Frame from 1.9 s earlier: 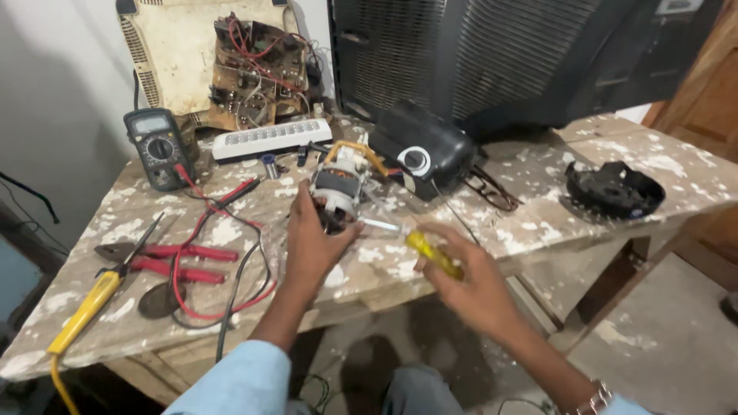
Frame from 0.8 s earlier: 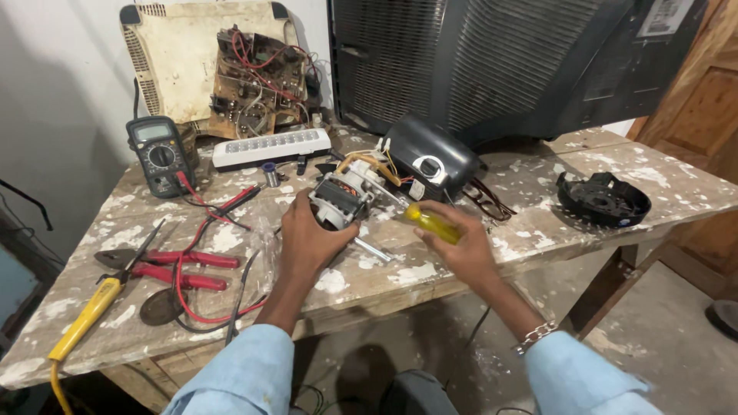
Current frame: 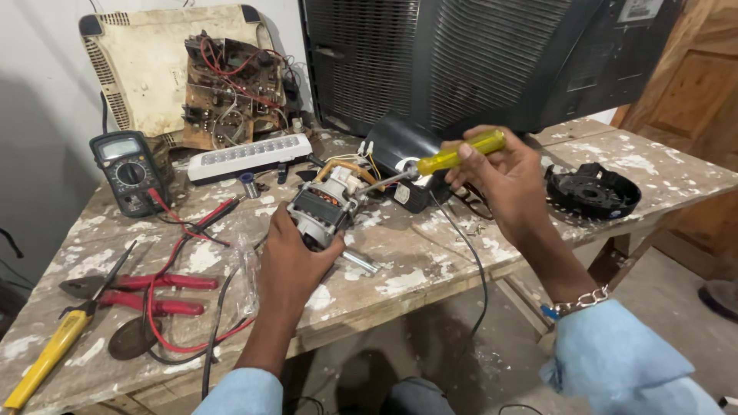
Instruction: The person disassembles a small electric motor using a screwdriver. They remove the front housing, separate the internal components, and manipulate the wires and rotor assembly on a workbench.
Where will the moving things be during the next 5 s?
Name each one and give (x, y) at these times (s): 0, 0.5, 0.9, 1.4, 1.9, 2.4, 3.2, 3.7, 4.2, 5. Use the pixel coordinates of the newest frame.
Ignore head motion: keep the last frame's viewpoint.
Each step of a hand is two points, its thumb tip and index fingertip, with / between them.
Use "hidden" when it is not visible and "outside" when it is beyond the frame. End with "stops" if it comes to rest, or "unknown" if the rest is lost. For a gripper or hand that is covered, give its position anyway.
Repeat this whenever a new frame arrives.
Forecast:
small electric motor: (325, 205) (329, 203) (339, 197) (338, 201) (335, 205) (332, 204) (339, 205) (334, 205) stops
yellow-handled screwdriver: (432, 164) (429, 215) (427, 225) (426, 239) (424, 239) (428, 241) (430, 244) (432, 242) (437, 235) (400, 201)
left hand: (340, 236)/(281, 202) (338, 234)/(295, 192) (362, 223)/(296, 172) (360, 214)/(325, 168) (358, 216)/(315, 174) (355, 217)/(318, 172) (361, 216)/(326, 177) (353, 214)/(321, 178) (348, 190)/(319, 185) (338, 175)/(319, 187)
right hand: (465, 147)/(461, 137) (461, 215)/(458, 214) (460, 230)/(445, 224) (436, 247)/(436, 233) (443, 245)/(440, 239) (444, 246)/(443, 243) (448, 249)/(447, 245) (452, 248)/(450, 245) (465, 245)/(458, 237) (376, 217)/(380, 213)

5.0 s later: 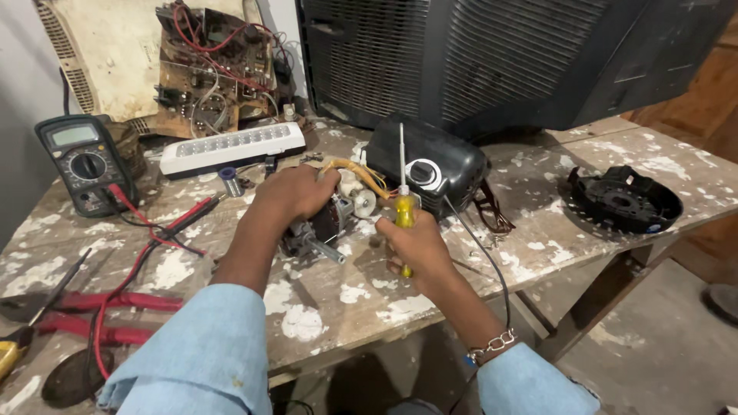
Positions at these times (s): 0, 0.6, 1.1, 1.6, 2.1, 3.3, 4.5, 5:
yellow-handled screwdriver: (405, 205) (391, 200) (381, 197) (366, 201) (362, 202) (363, 197) (385, 186) (393, 174)
left hand: (334, 173)/(312, 185) (333, 167)/(314, 183) (332, 167)/(314, 181) (331, 167)/(311, 183) (323, 164)/(315, 182) (306, 169)/(300, 188) (320, 177)/(303, 184) (317, 185)/(310, 178)
right hand: (378, 224)/(381, 218) (360, 221)/(374, 208) (354, 214)/(370, 203) (356, 217)/(372, 198) (355, 218)/(369, 193) (351, 214)/(365, 200) (362, 185)/(361, 208) (373, 182)/(383, 209)

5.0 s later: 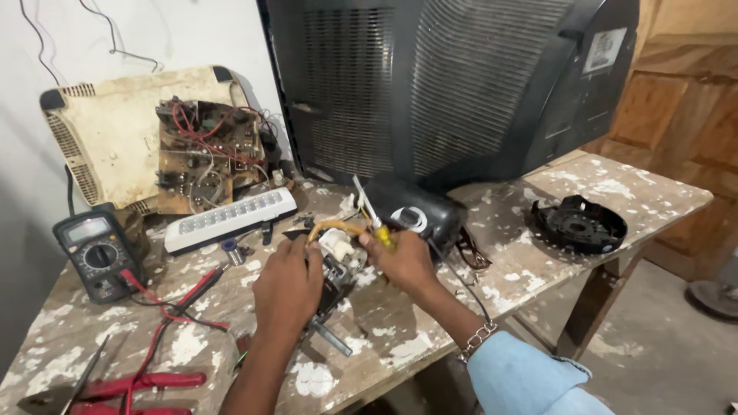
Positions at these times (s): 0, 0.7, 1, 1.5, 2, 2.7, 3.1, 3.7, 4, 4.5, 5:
small electric motor: (331, 267) (329, 271) (327, 270) (317, 271) (312, 269) (314, 271) (317, 271) stops
yellow-handled screwdriver: (379, 228) (374, 249) (375, 247) (380, 248) (364, 296) (375, 302) (384, 303) (387, 299) (390, 296) (392, 295) (388, 284)
clear plastic bag: hidden hidden hidden hidden hidden hidden hidden hidden (258, 397) (241, 409) outside
left hand: (313, 248)/(305, 241) (304, 251)/(299, 241) (301, 252)/(299, 243) (261, 344)/(255, 315) (243, 351)/(243, 333) (241, 360)/(242, 342) (257, 347)/(250, 353) (259, 336)/(252, 346) (248, 361)/(252, 342) (248, 318)/(261, 340) (339, 293)/(282, 255)
right hand: (363, 237)/(375, 260) (351, 249)/(353, 266) (351, 248)/(355, 264) (359, 249)/(359, 271) (345, 298)/(349, 315) (351, 317)/(353, 328) (360, 319)/(360, 331) (366, 314)/(366, 323) (369, 310)/(367, 314) (371, 310)/(369, 313) (371, 297)/(368, 303)

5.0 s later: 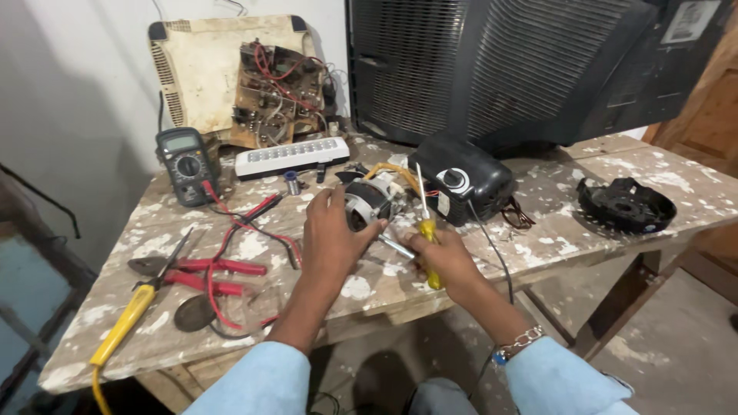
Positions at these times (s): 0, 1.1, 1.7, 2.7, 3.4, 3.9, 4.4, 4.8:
yellow-handled screwdriver: (427, 228) (357, 201) (330, 188) stops
left hand: (384, 223)/(340, 183) (388, 226)/(348, 209) (363, 217)/(322, 212) (363, 219)/(320, 214) (362, 222)/(322, 216) (364, 219)/(323, 214) (368, 216)/(327, 210) (368, 215)/(328, 211)
right hand: (409, 237)/(405, 242) (407, 213)/(406, 208) (389, 202)/(388, 198) (390, 210)/(401, 201) (392, 209)/(399, 189) (392, 207)/(400, 186) (395, 209)/(405, 195) (392, 208)/(405, 200)

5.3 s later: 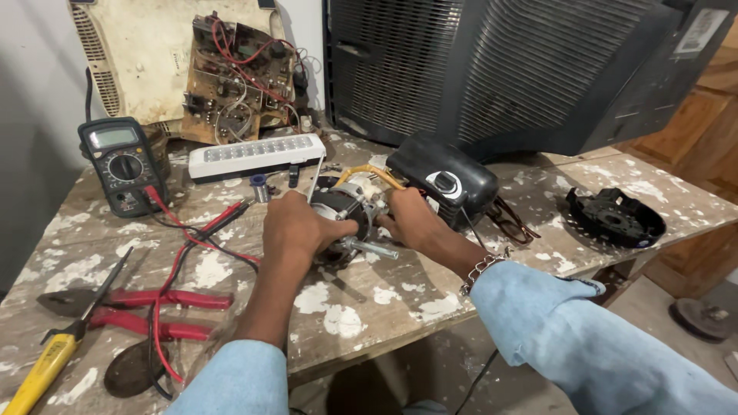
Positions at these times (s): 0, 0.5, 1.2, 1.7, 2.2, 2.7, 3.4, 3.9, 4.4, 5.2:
small electric motor: (346, 210) (345, 209) (343, 211) (344, 210) (345, 208) (328, 227) (365, 207) (365, 204) (352, 212) (408, 123)
yellow-handled screwdriver: (311, 190) (310, 192) (310, 194) (311, 195) (314, 193) (370, 198) (442, 208) (453, 190) (427, 215) (502, 120)
black plastic motor housing with dial: (444, 178) (444, 178) (444, 178) (444, 178) (444, 178) (444, 178) (444, 178) (444, 178) (444, 178) (458, 194)
left hand: (352, 229)/(303, 220) (353, 229)/(306, 221) (352, 230)/(308, 223) (352, 229)/(308, 219) (352, 227)/(308, 217) (354, 119)/(384, 142) (402, 252)/(313, 186) (395, 244)/(314, 188) (358, 226)/(311, 207) (364, 151)/(384, 98)
right hand: (377, 221)/(394, 214) (379, 218)/(397, 211) (379, 221)/(396, 214) (377, 220)/(391, 210) (385, 236)/(389, 227) (388, 223)/(368, 219) (452, 220)/(451, 205) (469, 215)/(461, 191) (410, 231)/(407, 230) (452, 156)/(468, 120)

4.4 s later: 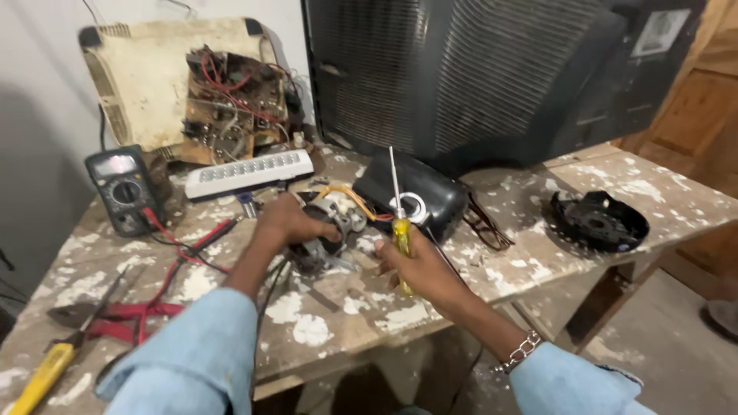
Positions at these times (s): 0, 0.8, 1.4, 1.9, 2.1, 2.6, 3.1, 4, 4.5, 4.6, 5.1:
small electric motor: (329, 225) (344, 148) (355, 169) (332, 195) (333, 204) (334, 226) (323, 203) (331, 201) (310, 232) (313, 238) (309, 269)
yellow-handled screwdriver: (400, 226) (456, 134) (403, 117) (367, 160) (368, 168) (364, 231) (428, 229) (369, 178) (341, 204) (344, 210) (327, 243)
black plastic motor housing with dial: (413, 195) (414, 207) (452, 208) (439, 224) (439, 224) (439, 224) (440, 268) (429, 268) stops
left hand: (337, 238)/(296, 220) (325, 170)/(332, 122) (371, 214)/(331, 162) (368, 217)/(303, 196) (372, 235)/(300, 199) (368, 253)/(311, 211) (360, 233)/(289, 189) (348, 223)/(303, 203) (344, 259)/(320, 233) (346, 266)/(316, 231) (336, 312)/(315, 299)
right hand: (382, 242)/(383, 240) (407, 171)/(427, 134) (402, 145)/(408, 127) (373, 174)/(371, 148) (374, 184)/(374, 157) (384, 237)/(368, 203) (433, 221)/(425, 184) (347, 204)/(373, 211) (332, 236)/(343, 231) (337, 242)/(348, 236) (333, 266)/(346, 251)

